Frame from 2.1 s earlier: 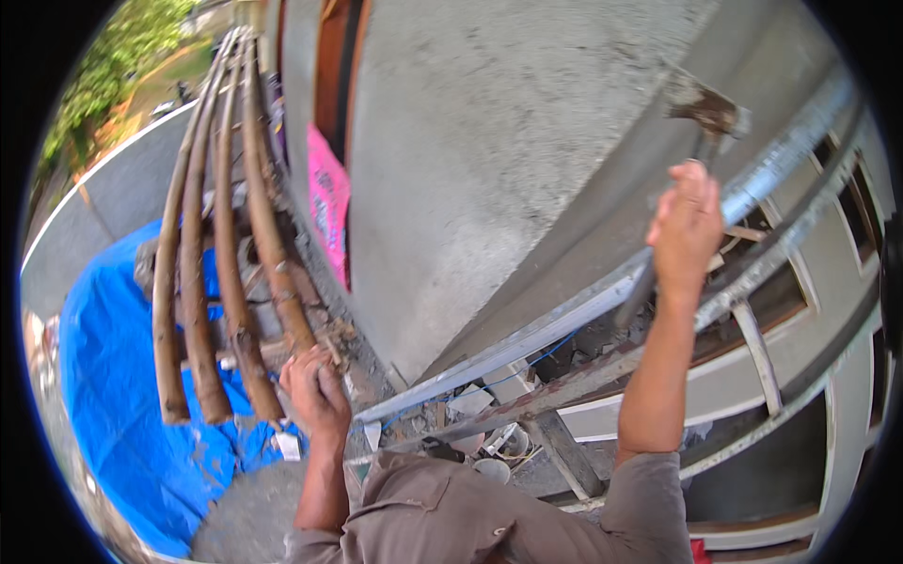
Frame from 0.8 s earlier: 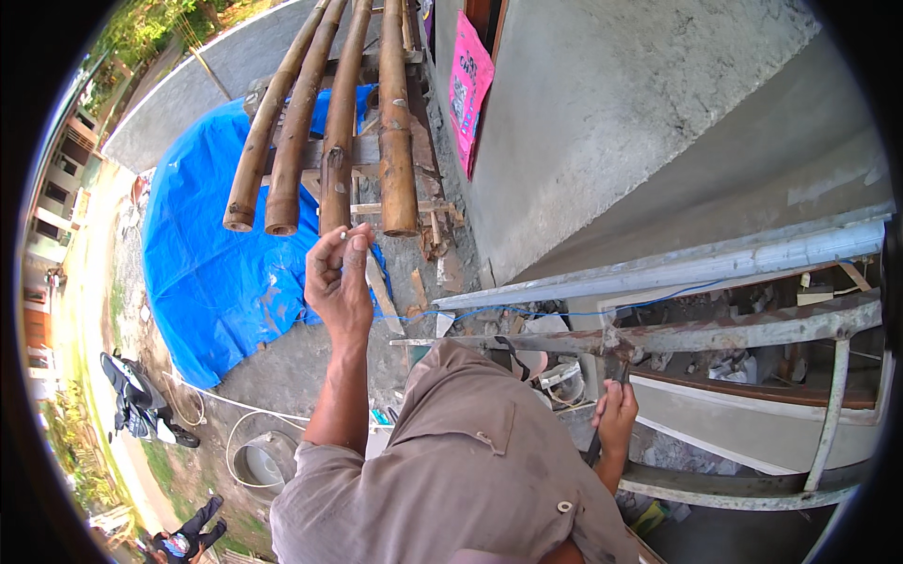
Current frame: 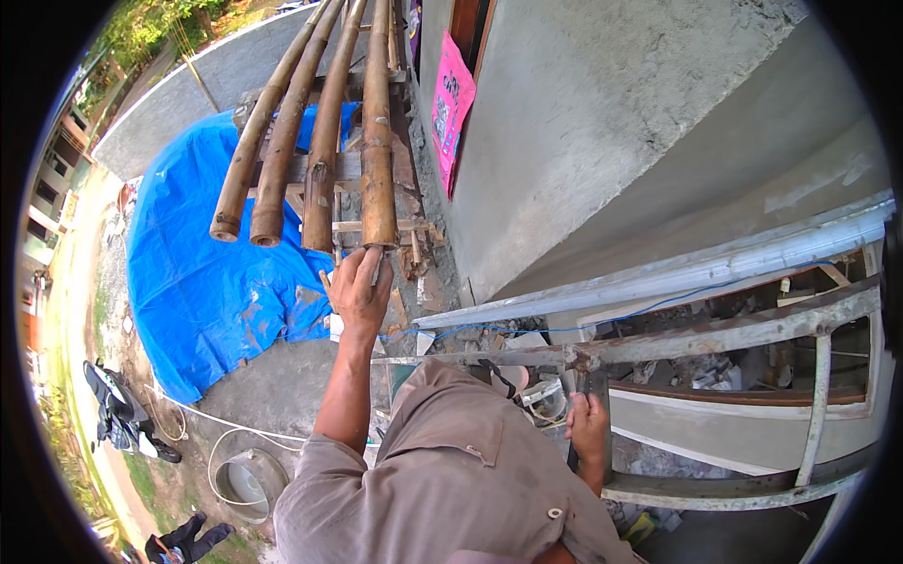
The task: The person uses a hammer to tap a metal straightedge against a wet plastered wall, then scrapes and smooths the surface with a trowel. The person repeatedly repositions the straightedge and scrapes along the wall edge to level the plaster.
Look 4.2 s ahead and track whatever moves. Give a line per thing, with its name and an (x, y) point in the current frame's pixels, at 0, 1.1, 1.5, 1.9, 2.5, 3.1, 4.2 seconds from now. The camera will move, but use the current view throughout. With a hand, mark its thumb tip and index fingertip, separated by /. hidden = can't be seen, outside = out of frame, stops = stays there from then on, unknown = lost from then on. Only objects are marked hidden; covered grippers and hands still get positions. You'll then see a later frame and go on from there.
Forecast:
rusty hatchet hammer with grey handle: (587, 395) (640, 255) (663, 270) (667, 330) (719, 331) (866, 255) hidden
left hand: (385, 262)/(377, 248) (603, 295)/(608, 278) (646, 309)/(645, 300) (641, 353)/(640, 342) (697, 353)/(702, 331) (856, 285)/(851, 264) unknown
right hand: (579, 395)/(571, 399) (852, 377)/(837, 392) (835, 371)/(812, 402) (837, 373)/(815, 403) (815, 383)/(804, 401) (804, 388)/(791, 402) unknown

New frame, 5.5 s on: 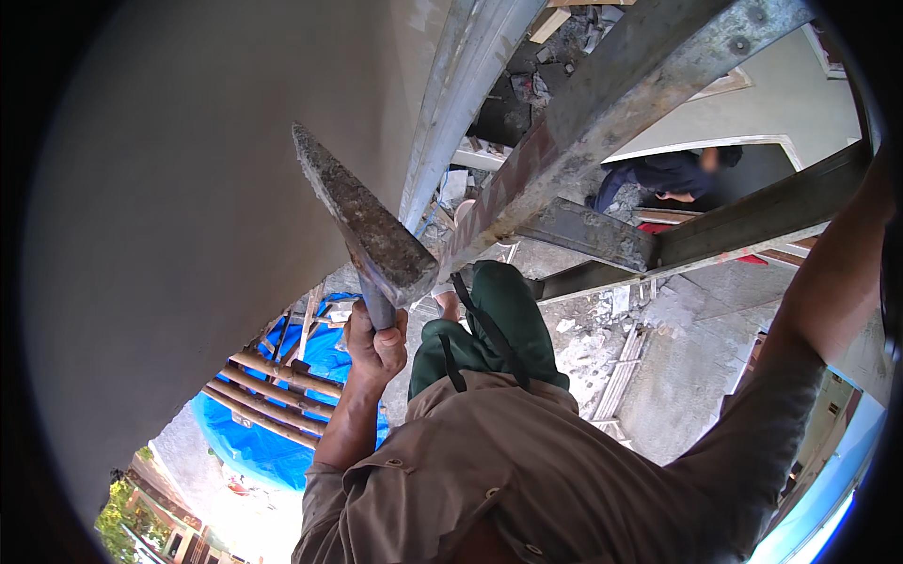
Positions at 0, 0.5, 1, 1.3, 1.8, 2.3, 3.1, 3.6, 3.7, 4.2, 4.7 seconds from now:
rusty hatchet hammer with grey handle: (374, 275) (412, 295) (511, 264) (456, 310) (358, 365) (222, 437) (268, 372) (286, 339) (290, 337) (323, 315) (324, 336)
left hand: (386, 338)/(393, 320) (430, 347)/(425, 330) (498, 338)/(472, 308) (468, 380)/(445, 350) (434, 434)/(418, 396) (371, 463)/(374, 399) (368, 404)/(385, 349) (376, 376)/(379, 322) (372, 369)/(388, 321) (383, 353)/(419, 323) (389, 359)/(415, 334)

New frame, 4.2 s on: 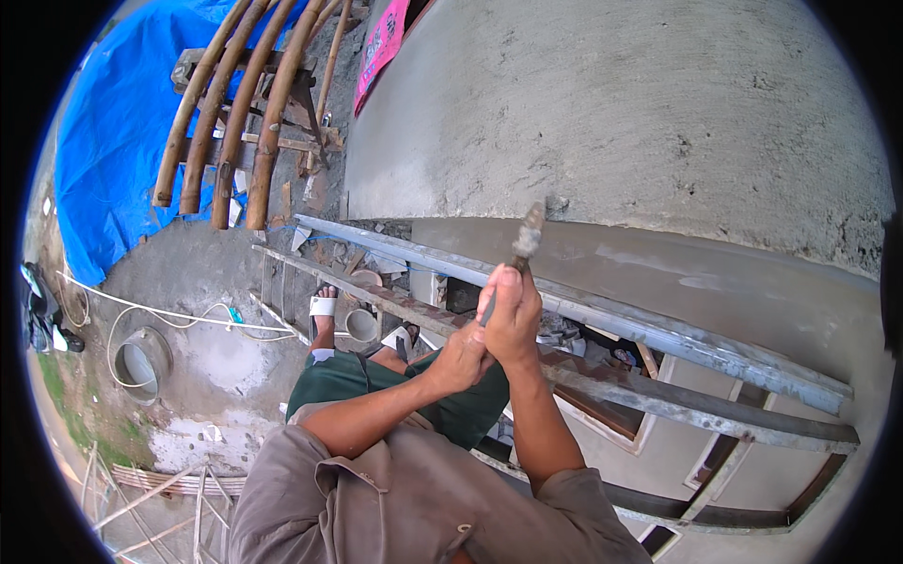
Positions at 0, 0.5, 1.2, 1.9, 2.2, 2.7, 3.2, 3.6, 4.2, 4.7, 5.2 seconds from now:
rusty hatchet hammer with grey handle: (515, 268) (477, 261) (817, 419) hidden hidden (846, 347) hidden hidden hidden (793, 415) (760, 336)
left hand: (479, 329)/(492, 347) (460, 332)/(470, 343) (712, 446)/(715, 403) (791, 449)/(790, 398) (798, 447)/(788, 405) (746, 425)/(715, 413) unknown
right hand: (505, 267)/(487, 283) (488, 276)/(465, 281) (840, 439)/(808, 386) unknown

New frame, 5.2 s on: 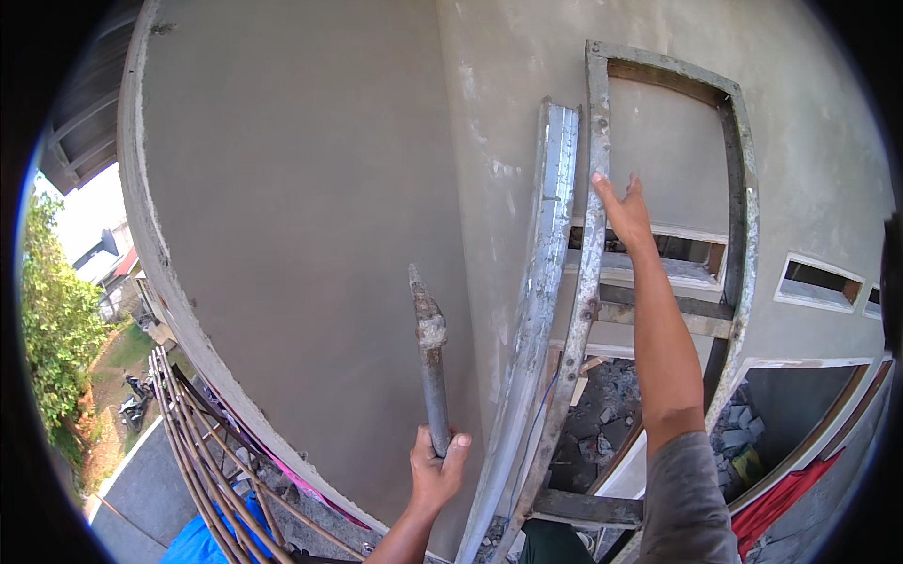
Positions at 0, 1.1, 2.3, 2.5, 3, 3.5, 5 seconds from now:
right hand: (601, 174)/(631, 177) (582, 233)/(598, 223) (569, 229)/(593, 217) (569, 230)/(593, 220) (567, 234)/(592, 222) (569, 219)/(589, 213) (567, 225)/(591, 216)

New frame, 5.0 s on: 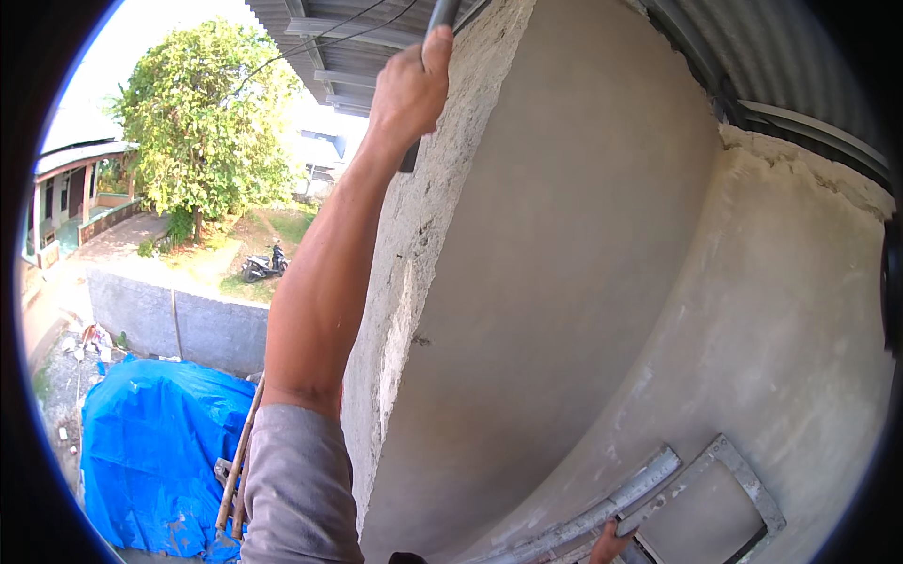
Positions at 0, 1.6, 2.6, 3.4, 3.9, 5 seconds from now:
rusty hatchet hammer with grey handle: (439, 31) (467, 54) (472, 74) (483, 13) (438, 37) (426, 158)
left hand: (445, 31)/(440, 82) (471, 57)/(462, 109) (466, 45)/(452, 94) (485, 10)/(465, 48) (448, 35)/(440, 75) (397, 185)/(400, 226)

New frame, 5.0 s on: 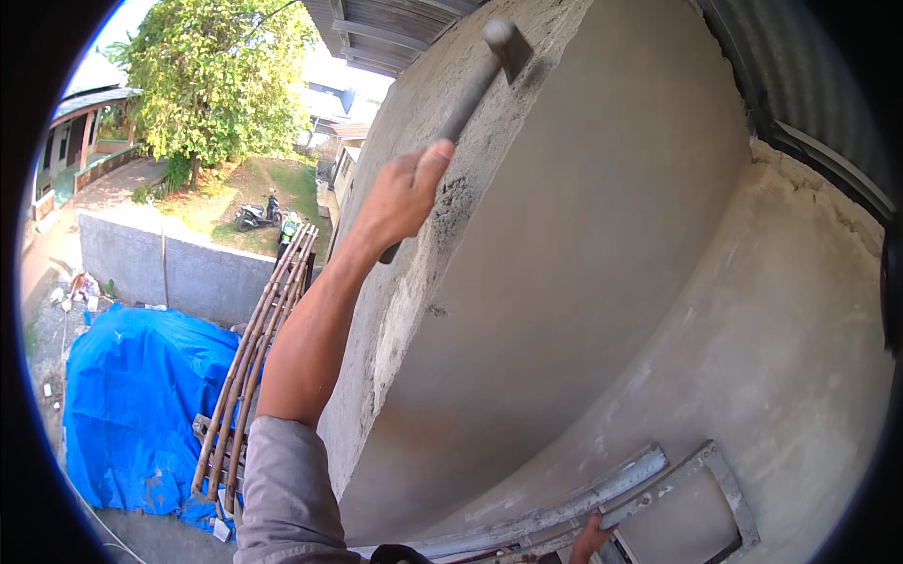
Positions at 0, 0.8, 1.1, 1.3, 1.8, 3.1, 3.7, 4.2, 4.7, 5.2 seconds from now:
rusty hatchet hammer with grey handle: (464, 113) (441, 170) (409, 145) (395, 143) (389, 136) (404, 74) (473, 108) (391, 214) (318, 216) (225, 373)
left hand: (430, 136)/(423, 183) (415, 176)/(407, 226) (388, 181)/(396, 236) (390, 183)/(395, 236) (391, 178)/(391, 230) (412, 103)/(415, 174) (469, 117)/(443, 182) (385, 233)/(374, 279) (323, 247)/(329, 285) (232, 381)/(247, 406)

